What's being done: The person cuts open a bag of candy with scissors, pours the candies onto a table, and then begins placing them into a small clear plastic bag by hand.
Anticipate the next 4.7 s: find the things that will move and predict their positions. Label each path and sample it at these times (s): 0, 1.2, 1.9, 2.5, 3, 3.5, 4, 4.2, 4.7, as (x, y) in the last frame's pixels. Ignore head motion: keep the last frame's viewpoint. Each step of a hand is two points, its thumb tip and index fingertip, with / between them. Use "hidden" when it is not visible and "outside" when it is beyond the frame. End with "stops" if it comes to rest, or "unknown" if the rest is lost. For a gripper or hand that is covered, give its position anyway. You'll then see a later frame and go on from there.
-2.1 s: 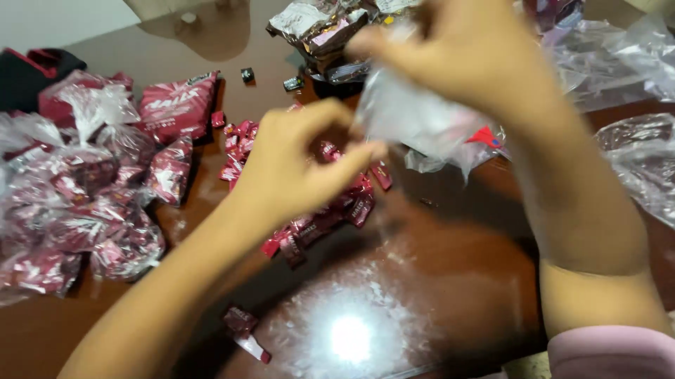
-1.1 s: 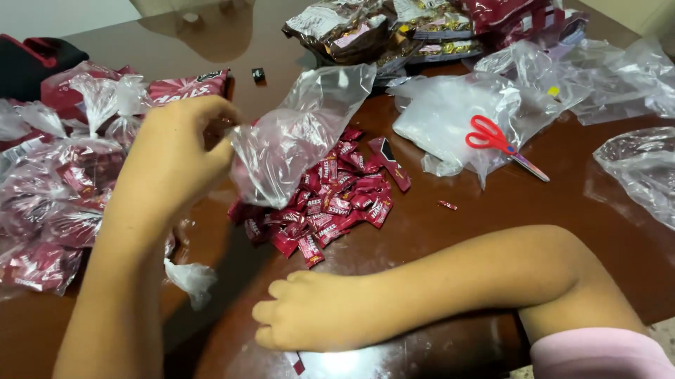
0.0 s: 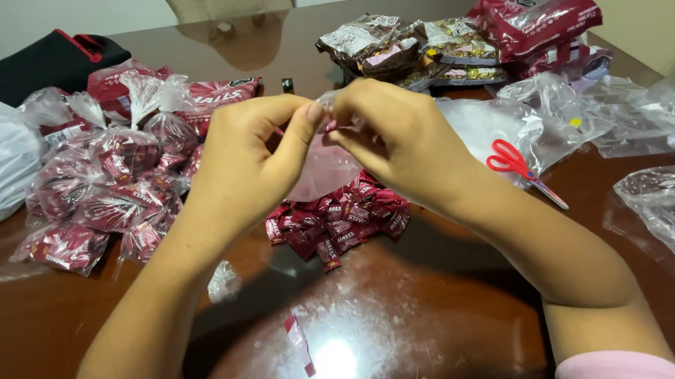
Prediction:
small clear plastic bag: (322, 163) (323, 150) (307, 187) (314, 183) (326, 196) (316, 206) (302, 214) (297, 221) (311, 210)
red wrapped candy: hidden hidden hidden hidden (388, 128) (331, 186) (326, 203) (316, 197) (317, 167)
left hand: (314, 108)/(325, 134) (300, 103)/(291, 145) (285, 96)/(303, 120) (293, 107)/(299, 126) (316, 135)/(281, 177) (320, 118)/(334, 151) (311, 109)/(335, 138) (311, 109)/(280, 161) (313, 121)/(283, 170)
right hand: (328, 139)/(331, 124) (390, 205)/(401, 198) (396, 165)/(334, 148) (401, 217)/(396, 190) (406, 145)/(390, 133) (390, 173)/(331, 161) (345, 209)/(349, 175) (327, 220)/(345, 166) (336, 159)/(334, 130)

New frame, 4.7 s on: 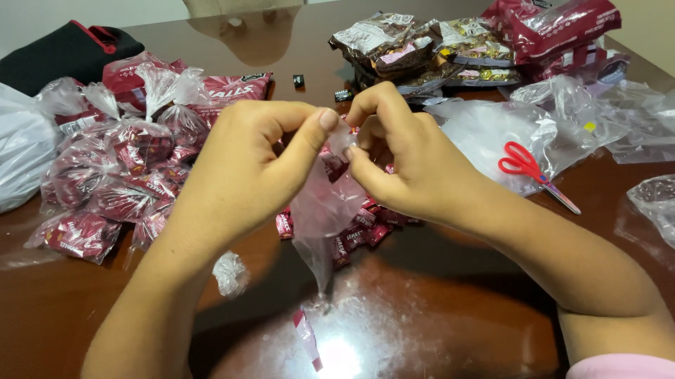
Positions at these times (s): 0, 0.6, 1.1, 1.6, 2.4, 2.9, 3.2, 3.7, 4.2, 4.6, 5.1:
small clear plastic bag: (325, 205) (333, 195) (326, 196) (332, 175) (326, 175) (286, 148) (249, 92) (308, 156) (340, 201) (317, 149) (328, 146)
red wrapped candy: (332, 163) (358, 155) (361, 271) (342, 303) (330, 154) hidden hidden hidden hidden hidden hidden
red wrapped candy: hidden hidden hidden hidden hidden hidden hidden hidden (358, 249) (358, 249) (358, 290)
left hand: (332, 117)/(300, 165) (272, 167)/(295, 161) (279, 161)/(308, 151) (287, 183)/(338, 115) (311, 179)/(340, 100) (257, 152)/(268, 66) (242, 104)/(219, 27) (253, 163)/(288, 68) (313, 207)/(359, 106) (266, 172)/(300, 67) (280, 175)/(312, 72)
right hand: (351, 156)/(351, 127) (401, 131)/(362, 145) (374, 243)/(379, 217) (358, 294)/(349, 286) (384, 194)/(336, 162) (374, 187)/(345, 178) (344, 252)/(330, 257) (339, 279)/(325, 278) (331, 191)/(335, 179) (378, 240)/(356, 236) (370, 289)/(347, 278)

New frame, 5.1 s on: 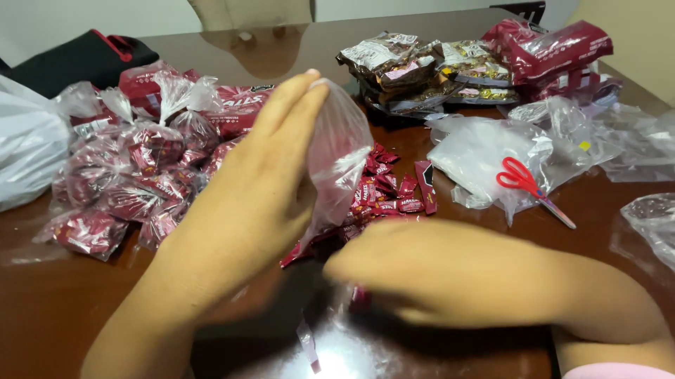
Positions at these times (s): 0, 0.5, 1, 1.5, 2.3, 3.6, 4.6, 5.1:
small clear plastic bag: (337, 158) (349, 204) (352, 180) (352, 202) (319, 176) (341, 191) (346, 226) (347, 229)
red wrapped candy: (361, 297) (361, 296) (358, 238) (356, 182) hidden hidden hidden hidden
left hand: (291, 183)/(326, 89) (316, 205)/(350, 111) (298, 206)/(349, 112) (350, 228)/(372, 126) (265, 195)/(310, 96) (287, 209)/(339, 119) (316, 216)/(359, 139) (323, 218)/(363, 139)
right hand: (373, 296)/(351, 285) (376, 225)/(342, 192) (369, 316)/(356, 322) (377, 232)/(363, 218) (376, 242)/(342, 245) (399, 217)/(391, 213) (359, 206)/(355, 195) (356, 206)/(364, 195)

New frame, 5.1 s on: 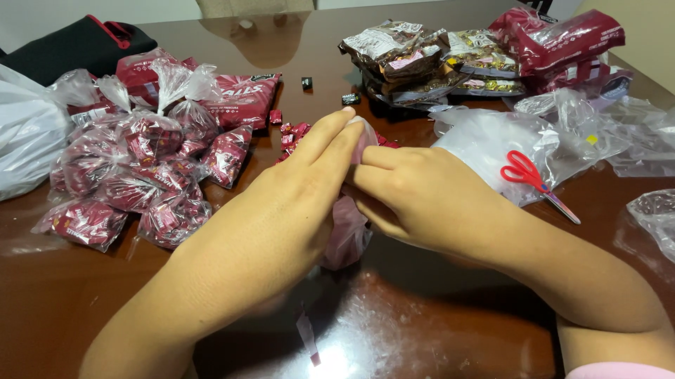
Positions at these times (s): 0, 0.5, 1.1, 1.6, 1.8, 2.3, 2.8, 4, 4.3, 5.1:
small clear plastic bag: (346, 221) (346, 221) (348, 193) (347, 194) (345, 195) (348, 197) (335, 198) (343, 199) stops
red wrapped candy: hidden hidden (405, 221) (405, 221) (405, 221) (405, 221) (372, 226) hidden hidden hidden
left hand: (321, 210)/(364, 127) (317, 221)/(363, 127) (296, 205)/(347, 117) (293, 209)/(346, 118) (302, 211)/(350, 117) (317, 213)/(352, 119) (314, 196)/(338, 109) (303, 205)/(346, 118) (306, 208)/(347, 119) (319, 206)/(360, 117)
right hand: (356, 198)/(365, 186) (365, 197)/(359, 179) (419, 224)/(407, 185) (420, 219)/(404, 222) (411, 212)/(404, 204) (400, 193)/(381, 172) (383, 243)/(372, 229) (389, 187)/(393, 181) (397, 168)/(390, 165) (417, 162)/(416, 142)

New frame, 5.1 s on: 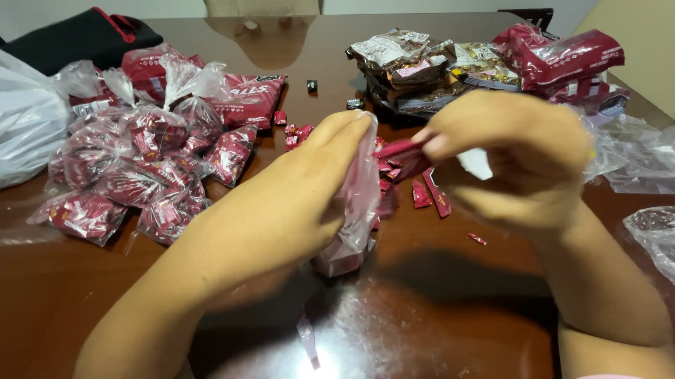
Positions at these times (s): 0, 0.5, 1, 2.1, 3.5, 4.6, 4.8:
small clear plastic bag: (354, 205) (350, 214) (345, 217) (342, 243) (361, 239) (347, 222) (350, 222)
bunch of red wrapped candies: (403, 157) (368, 160) (344, 184) (338, 210) hidden hidden hidden
left hand: (327, 208)/(373, 121) (350, 219)/(382, 137) (330, 218)/(364, 122) (335, 221)/(379, 143) (333, 265)/(385, 177) (306, 233)/(365, 145) (309, 233)/(366, 148)
right hand: (430, 169)/(431, 149) (394, 166)/(399, 170) (370, 187)/(372, 188) (362, 223)/(362, 212) (371, 214)/(370, 214) (400, 210)/(397, 187) (408, 206)/(396, 208)

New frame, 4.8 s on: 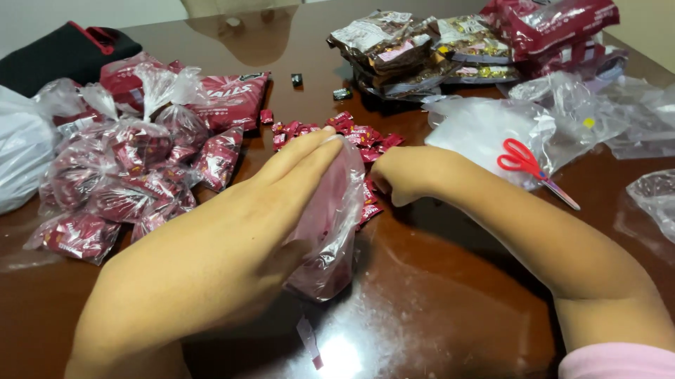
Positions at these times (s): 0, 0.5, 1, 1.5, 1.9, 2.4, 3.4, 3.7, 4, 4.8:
small clear plastic bag: (329, 223) (321, 245) (335, 221) (334, 225) (331, 233) (316, 240) (332, 241) (330, 234) (337, 227) (353, 208)
red wrapped candy: hidden hidden hidden hidden hidden hidden (345, 231) (332, 214) hidden hidden
left hand: (289, 238)/(339, 144) (308, 247)/(351, 146) (316, 273)/(341, 142) (329, 282)/(350, 140) (326, 291)/(350, 143) (300, 322)/(326, 150) (328, 304)/(347, 139) (327, 285)/(340, 131) (313, 214)/(356, 135) (337, 239)/(354, 123)
right hand: (401, 195)/(390, 198) (365, 206)/(328, 203) (407, 193)/(410, 174) (368, 236)/(352, 224) (404, 229)/(344, 223) (389, 186)/(382, 181) (356, 236)/(333, 221) (354, 226)/(349, 220) (345, 208)/(335, 189) (358, 161)/(341, 148)

